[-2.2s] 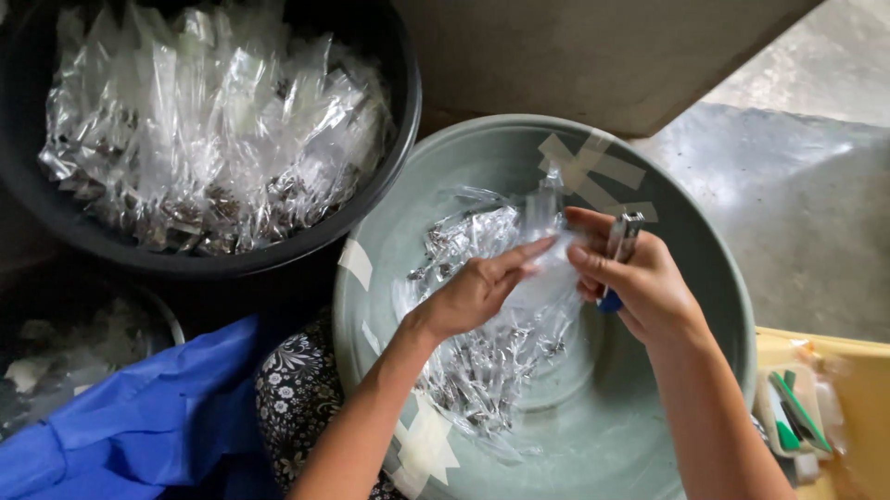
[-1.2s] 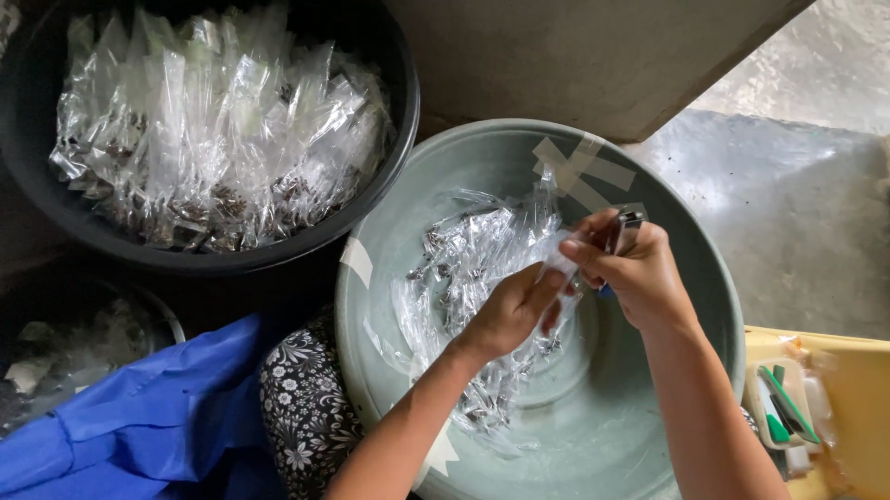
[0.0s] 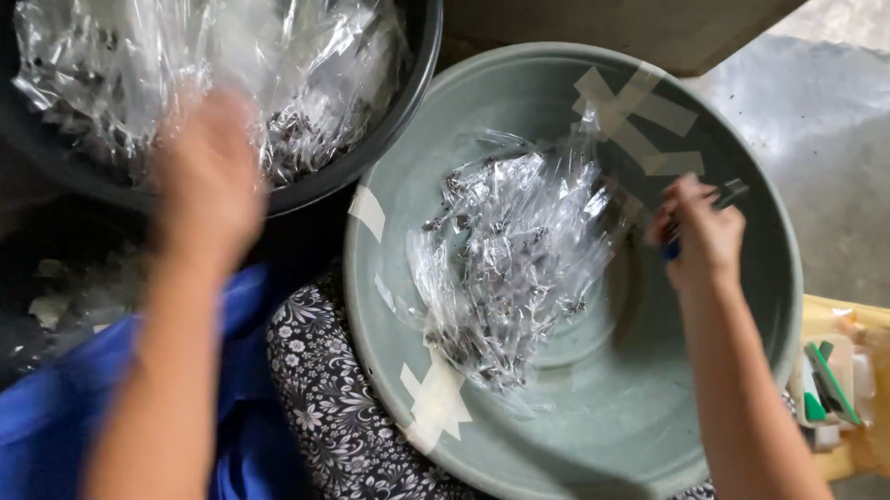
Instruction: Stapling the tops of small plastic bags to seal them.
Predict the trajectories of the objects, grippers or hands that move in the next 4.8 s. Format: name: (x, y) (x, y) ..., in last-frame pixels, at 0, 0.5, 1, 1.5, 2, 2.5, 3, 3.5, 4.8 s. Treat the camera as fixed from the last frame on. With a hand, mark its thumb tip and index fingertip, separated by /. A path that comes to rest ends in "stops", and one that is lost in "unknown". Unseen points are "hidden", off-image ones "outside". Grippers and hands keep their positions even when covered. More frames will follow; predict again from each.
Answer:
blue and silver stapler: (702, 215) (521, 264) (577, 273) (642, 269) (661, 241) (659, 242) (639, 256) (650, 242) (608, 232)
bunch of small clear plastic bags: (229, 83) (192, 88) hidden hidden hidden hidden hidden hidden hidden
bunch of small clear plastic bags: hidden hidden (508, 278) (537, 267) (556, 257) (560, 256) (552, 279) (562, 262) (554, 277)
left hand: (260, 126)/(251, 125) (252, 99)/(203, 51) (443, 251)/(425, 250) (529, 229)/(511, 219) (554, 261)/(545, 232) (537, 263)/(542, 238) (534, 254)/(475, 176) (540, 276)/(539, 243) (561, 287)/(554, 315)
right hand: (688, 182)/(676, 195) (500, 270)/(504, 263) (550, 269)/(553, 268) (588, 254)/(593, 248) (603, 221)/(607, 209) (597, 236)/(602, 205) (574, 276)/(571, 235) (576, 240)/(586, 220) (611, 173)/(591, 228)

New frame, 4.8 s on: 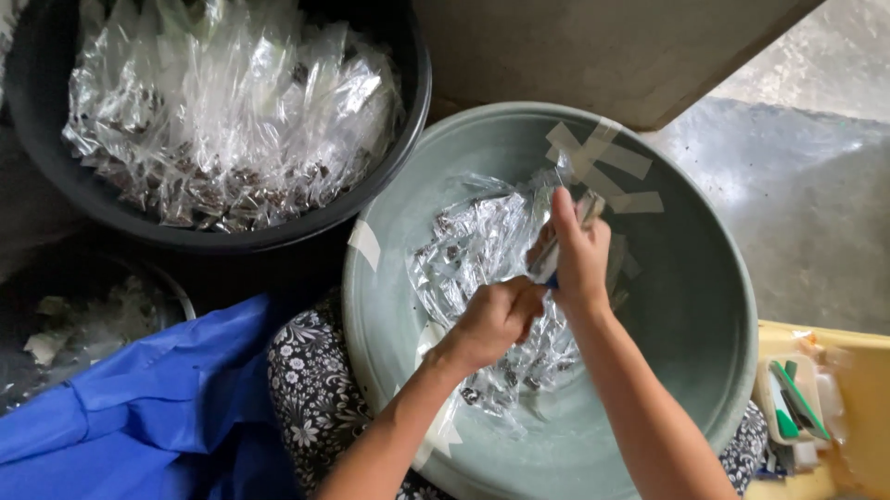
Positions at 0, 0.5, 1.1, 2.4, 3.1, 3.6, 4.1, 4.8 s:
blue and silver stapler: (573, 239) (562, 305) (534, 364) (615, 255) (612, 260) (726, 252) (655, 271) (624, 245)
bunch of small clear plastic bags: (531, 282) (225, 153) hidden hidden hidden hidden hidden hidden
bunch of small clear plastic bags: hidden hidden (499, 342) (552, 283) (540, 282) (617, 258) (576, 281) (544, 278)
left hand: (538, 291)/(534, 319) (263, 180)/(268, 161) (414, 169)/(398, 126) (513, 235)/(538, 268) (558, 285)/(547, 267) (445, 303)/(433, 305) (461, 254)/(459, 250) (515, 278)/(535, 223)
right hand: (571, 190)/(559, 237) (548, 307)/(531, 300) (513, 366)/(505, 346) (559, 252)/(568, 236) (550, 260)/(557, 247) (678, 238)/(689, 228) (615, 267)/(617, 257) (565, 247)/(571, 226)

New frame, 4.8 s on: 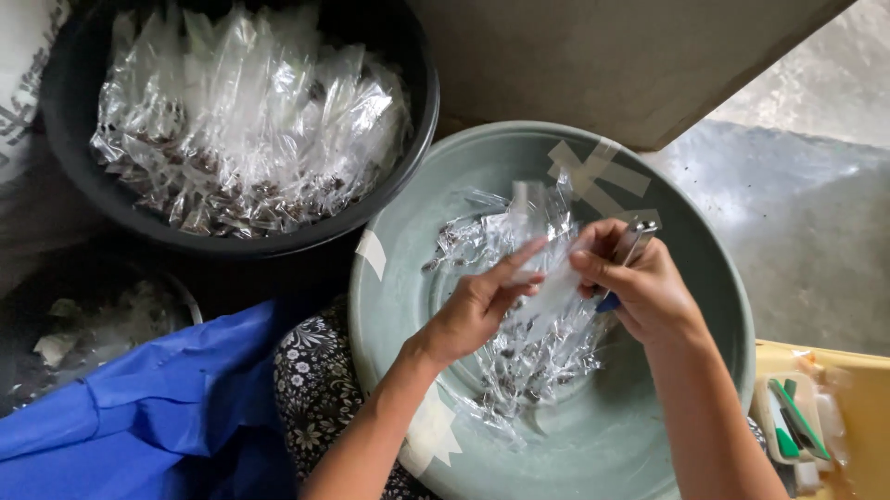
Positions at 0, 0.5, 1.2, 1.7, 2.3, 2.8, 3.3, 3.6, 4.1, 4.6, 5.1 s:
blue and silver stapler: (627, 257) (616, 258) (568, 243) (522, 282) (559, 325) (631, 302) (647, 242) (620, 260) (633, 241) (619, 266) (612, 251)
bunch of small clear plastic bags: (549, 287) (546, 292) (532, 296) (207, 138) hidden hidden hidden hidden hidden hidden hidden
bunch of small clear plastic bags: hidden hidden hidden hidden (531, 306) (569, 285) (563, 265) (541, 261) (560, 265) (547, 277) (547, 275)
left hand: (520, 287)/(541, 235) (563, 300)/(561, 309) (543, 316)/(545, 336) (232, 141)/(206, 118) (519, 230)/(492, 219) (543, 225)/(539, 213) (541, 276)/(546, 253) (527, 244)/(517, 242) (532, 282)/(557, 241) (509, 234)/(538, 248) (548, 282)/(556, 305)
right hand: (570, 258)/(576, 238) (552, 264)/(567, 253) (560, 198)/(548, 249) (520, 279)/(512, 273) (531, 328)/(531, 328) (588, 287)/(592, 280) (617, 218)/(613, 217) (566, 257)/(572, 238) (584, 236)/(581, 209) (565, 279)/(570, 253) (555, 248)/(566, 241)

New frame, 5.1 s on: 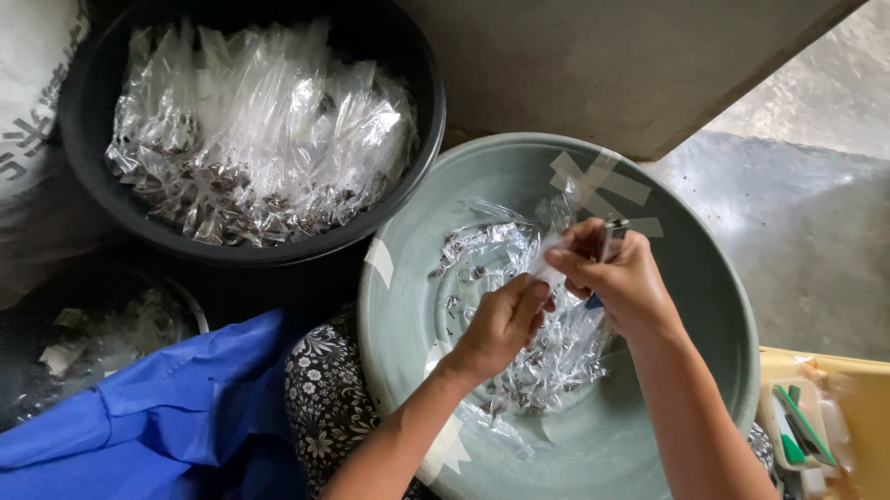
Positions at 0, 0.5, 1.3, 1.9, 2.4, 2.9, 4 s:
blue and silver stapler: (606, 257) (576, 261) (632, 282) (624, 274) (655, 281) (638, 251) (662, 255)
bunch of small clear plastic bags: (542, 282) (528, 288) (228, 137) hidden hidden hidden hidden
bunch of small clear plastic bags: hidden hidden (591, 303) (574, 296) (566, 252) (564, 270) (580, 268)
left hand: (543, 288)/(551, 311) (529, 299)/(524, 314) (242, 144)/(198, 117) (554, 263)/(527, 256) (548, 202)/(547, 204) (547, 274)/(544, 240) (526, 243)/(521, 239)
right hand: (550, 255)/(561, 247) (574, 214)/(542, 241) (610, 271)/(610, 279) (598, 267)/(596, 271) (612, 269)/(616, 264) (592, 233)/(595, 228) (606, 258)/(615, 235)

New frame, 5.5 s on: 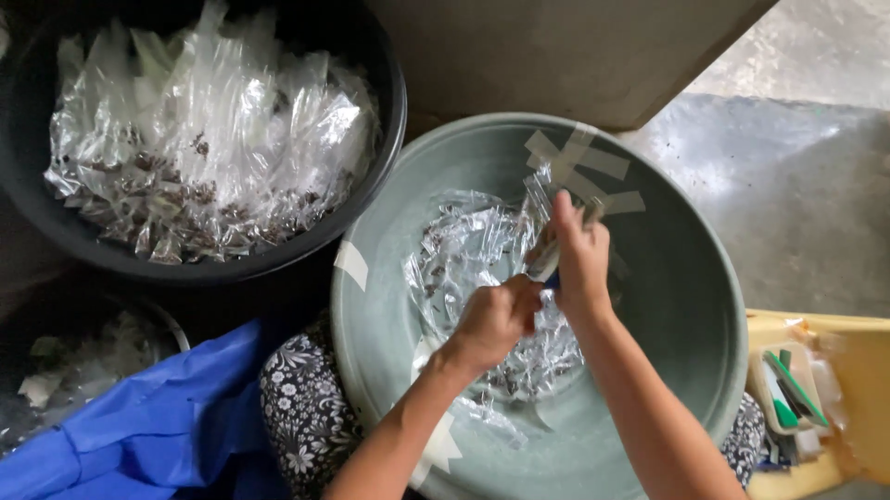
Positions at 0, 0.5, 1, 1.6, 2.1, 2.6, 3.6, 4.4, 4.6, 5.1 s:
blue and silver stapler: (573, 240) (690, 240) (589, 304) (630, 279) (652, 254) (668, 233) (648, 228) (612, 224) (626, 215) (630, 224)
bunch of small clear plastic bags: (528, 281) (189, 143) hidden hidden hidden hidden hidden hidden hidden hidden
bunch of small clear plastic bags: hidden hidden (560, 320) (553, 281) (557, 241) (560, 258) (558, 280) (542, 267) (547, 262) (553, 270)
left hand: (542, 289)/(535, 315) (214, 188)/(214, 172) (316, 137)/(309, 100) (543, 244)/(530, 245) (571, 208)/(559, 197) (558, 235)/(564, 244) (526, 253)/(557, 235) (570, 268)/(571, 265) (586, 277)/(568, 249) (552, 271)/(577, 259)
right hand: (566, 195)/(551, 235) (679, 207)/(671, 223) (569, 307)/(574, 309) (597, 268)/(602, 265) (607, 243)/(607, 239) (612, 219)/(620, 204) (590, 242)/(581, 203) (548, 236)/(563, 219) (569, 220)/(583, 212) (572, 226)/(582, 220)

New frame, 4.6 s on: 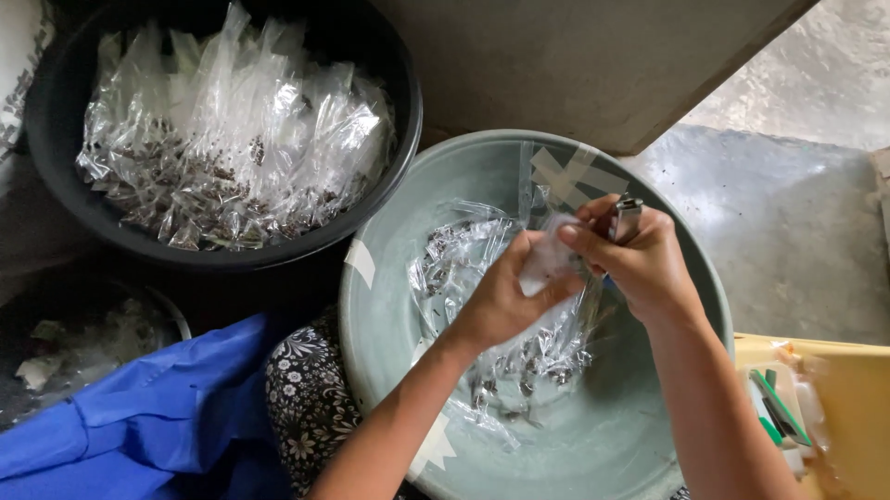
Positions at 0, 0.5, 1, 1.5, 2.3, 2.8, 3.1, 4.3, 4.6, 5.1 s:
blue and silver stapler: (620, 232) (624, 240) (621, 249) (619, 245) (584, 251) (656, 235) (655, 286) (599, 281) (628, 251) (644, 245)
bunch of small clear plastic bags: (545, 274) (550, 281) (532, 292) (538, 290) (520, 275) (541, 310) (179, 149) hidden hidden hidden
bunch of small clear plastic bags: hidden hidden hidden hidden hidden hidden hidden (538, 291) (564, 261) (550, 271)
left hand: (583, 288)/(565, 261) (550, 282)/(574, 271) (493, 349)/(509, 262) (573, 291)/(543, 275) (534, 276)/(537, 295) (489, 346)/(499, 346) (250, 160)/(187, 126) (527, 244)/(526, 242) (573, 241)/(567, 228) (547, 232)/(544, 230)
right hand: (566, 235)/(580, 228) (569, 240)/(579, 235) (560, 256)/(569, 250) (560, 260)/(572, 251) (578, 213)/(547, 217) (668, 191)/(642, 210) (646, 254)/(639, 266) (575, 264)/(574, 265) (590, 232)/(590, 226) (595, 230)/(601, 221)

